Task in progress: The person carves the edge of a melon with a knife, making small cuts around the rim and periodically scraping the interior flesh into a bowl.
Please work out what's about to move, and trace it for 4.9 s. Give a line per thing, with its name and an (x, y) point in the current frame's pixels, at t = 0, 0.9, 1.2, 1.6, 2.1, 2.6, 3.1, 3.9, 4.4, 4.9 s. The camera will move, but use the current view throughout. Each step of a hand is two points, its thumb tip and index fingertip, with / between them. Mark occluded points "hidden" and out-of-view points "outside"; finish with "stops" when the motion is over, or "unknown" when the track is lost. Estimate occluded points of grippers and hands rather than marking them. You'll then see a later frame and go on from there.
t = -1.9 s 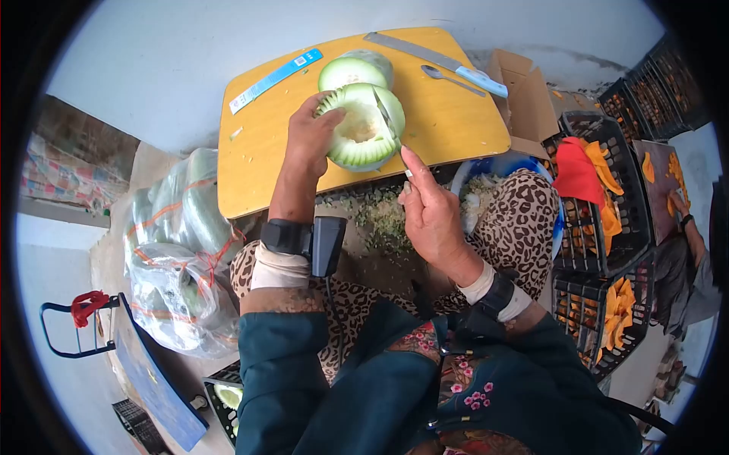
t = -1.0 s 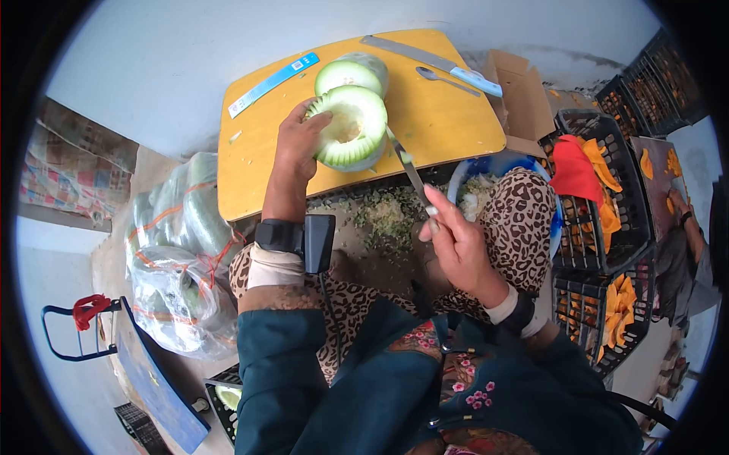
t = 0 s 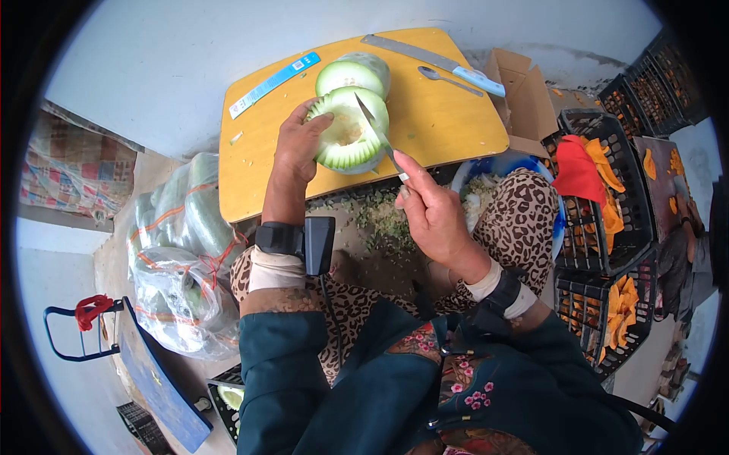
hollowed melon half with notched rim: (350, 130) (355, 132) (358, 132) (345, 128) (347, 131) (342, 128) (363, 135) (362, 130) (371, 132) (371, 132)
small paring knife with white collar: (384, 142) (392, 157) (400, 168) (384, 148) (397, 172) (406, 203) (410, 186) (461, 188) (452, 243) (468, 228)
left hand: (331, 115)/(329, 101) (338, 114)/(334, 99) (340, 114)/(336, 98) (327, 115)/(324, 102) (330, 117)/(327, 103) (322, 118)/(319, 105) (344, 118)/(338, 99) (333, 113)/(317, 104) (437, 216)/(433, 189) (383, 206)/(383, 195)
right hand: (407, 194)/(400, 153) (415, 209)/(409, 170) (422, 215)/(414, 178) (408, 196)/(400, 158) (424, 213)/(411, 177) (440, 238)/(423, 208) (441, 231)/(428, 195) (474, 235)/(472, 201) (472, 267)/(455, 235) (501, 273)/(485, 240)

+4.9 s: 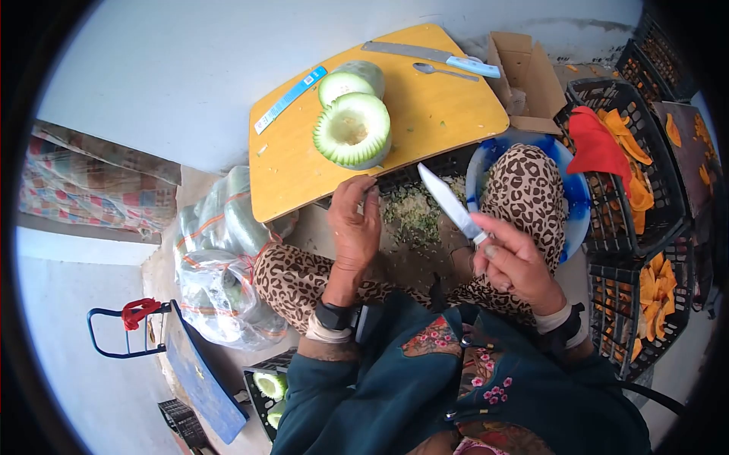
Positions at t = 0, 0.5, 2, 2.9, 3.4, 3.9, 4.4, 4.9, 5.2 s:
small paring knife with white collar: (452, 206) (460, 197) (395, 165) (377, 165) (384, 162) (384, 161) (383, 163) (384, 164) (374, 148)
left hand: (375, 194)/(373, 184) (344, 151)/(340, 135) (301, 122)/(297, 117) (310, 115)/(319, 110) (308, 120)/(317, 115) (308, 120)/(317, 115) (308, 121)/(317, 115) (312, 123)/(317, 117) (319, 121)/(317, 117)
right hand: (490, 249)/(473, 217) (486, 242)/(476, 209) (418, 213)/(412, 177) (399, 210)/(391, 176) (406, 208)/(398, 174) (407, 208)/(399, 175) (408, 210)/(399, 177) (409, 212)/(399, 177) (394, 196)/(387, 157)

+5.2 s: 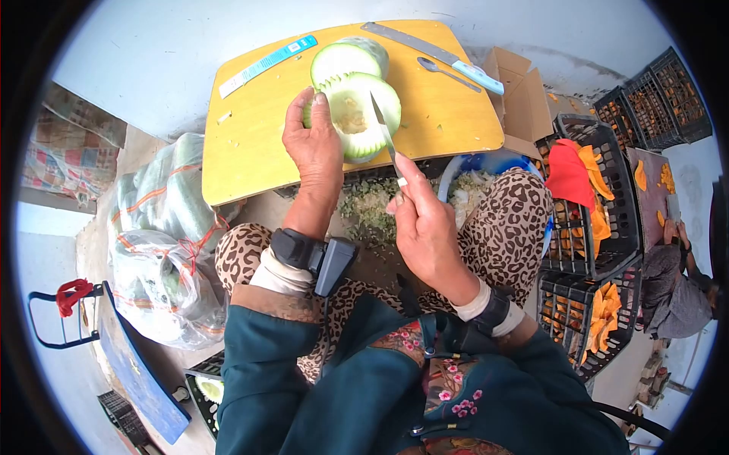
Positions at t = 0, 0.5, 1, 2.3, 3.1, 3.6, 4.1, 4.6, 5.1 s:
hollowed melon half with notched rim: (357, 117) (355, 117) (352, 116) (345, 114) (345, 114) (348, 116) (349, 116) (350, 117) (342, 114)
small paring knife with white collar: (388, 142) (385, 153) (400, 193) (381, 145) (373, 130) (375, 130) (377, 147) (383, 152) (392, 175)
right hand: (400, 202)/(403, 156) (401, 219)/(400, 170) (424, 250)/(418, 208) (402, 203)/(396, 160) (396, 187)/(389, 146) (395, 184)/(390, 145) (397, 203)/(394, 162) (402, 207)/(396, 169) (423, 226)/(412, 189)

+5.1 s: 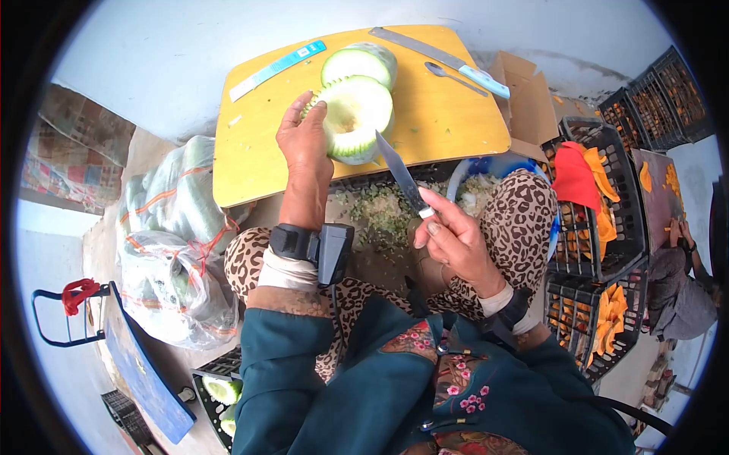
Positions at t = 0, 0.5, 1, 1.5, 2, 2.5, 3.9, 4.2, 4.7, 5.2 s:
hollowed melon half with notched rim: (352, 118) (352, 118) (352, 119) (366, 121) (362, 121) (357, 119) (365, 119) (367, 121) (367, 119) (356, 117)
small paring knife with white collar: (402, 177) (394, 167) (377, 215) (417, 172) (420, 181) (410, 170) (407, 153) (394, 131) (405, 160) (419, 191)
left hand: (322, 104)/(312, 93) (322, 104)/(310, 95) (321, 103)/(310, 94) (337, 103)/(326, 92) (332, 104)/(320, 92) (327, 102)/(314, 93) (337, 103)/(324, 91) (337, 107)/(325, 94) (336, 104)/(326, 92) (327, 101)/(314, 91)
right hand: (432, 227)/(421, 191) (417, 218)/(411, 181) (423, 252)/(400, 222) (443, 220)/(431, 179) (454, 236)/(443, 198) (433, 227)/(426, 187) (427, 205)/(419, 174) (413, 181)/(408, 146) (423, 215)/(419, 177) (441, 240)/(434, 205)

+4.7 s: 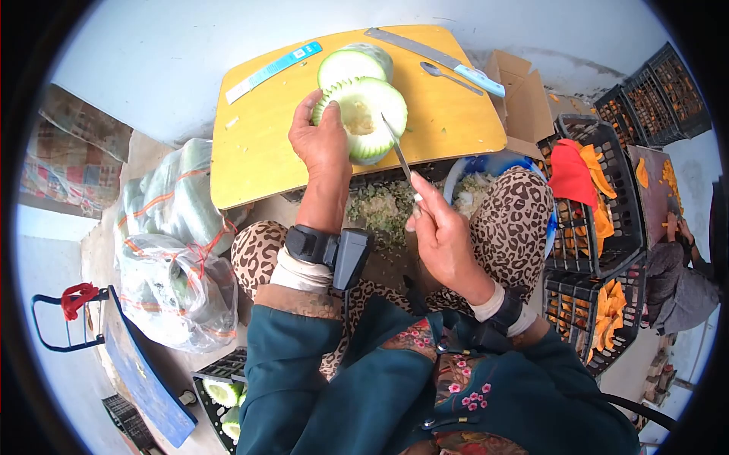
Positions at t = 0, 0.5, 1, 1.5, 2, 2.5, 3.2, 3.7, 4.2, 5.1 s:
small paring knife with white collar: (402, 159) (416, 190) (390, 141) (391, 142) (389, 142) (381, 124) (386, 132) (384, 123) (383, 118) (390, 163)
right hand: (420, 213)/(416, 176) (438, 238)/(431, 203) (410, 197)/(403, 159) (409, 199)/(403, 161) (408, 199)/(404, 161) (398, 178)/(396, 141) (402, 185)/(398, 150) (401, 177)/(399, 140) (400, 169)/(396, 133) (410, 217)/(404, 180)

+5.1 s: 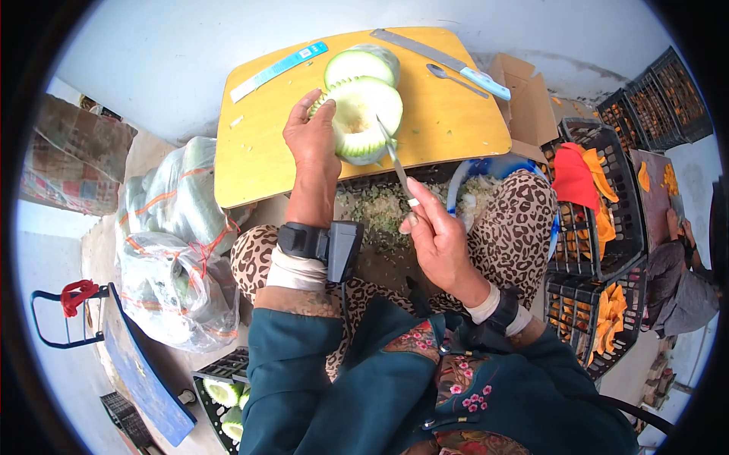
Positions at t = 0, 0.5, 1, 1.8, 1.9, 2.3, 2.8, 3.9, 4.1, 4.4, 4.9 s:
small paring knife with white collar: (398, 165) (403, 147) (399, 148) (401, 153) (401, 153) (401, 154) (404, 148) (407, 150) (411, 171) (419, 206) (403, 152)
right hand: (417, 219)/(412, 182) (421, 205)/(417, 168) (417, 206)/(413, 169) (419, 208)/(415, 171) (419, 209)/(415, 172) (421, 210)/(415, 172) (421, 203)/(418, 166) (422, 207)/(419, 166) (430, 227)/(426, 187) (444, 246)/(436, 209) (423, 209)/(418, 171)

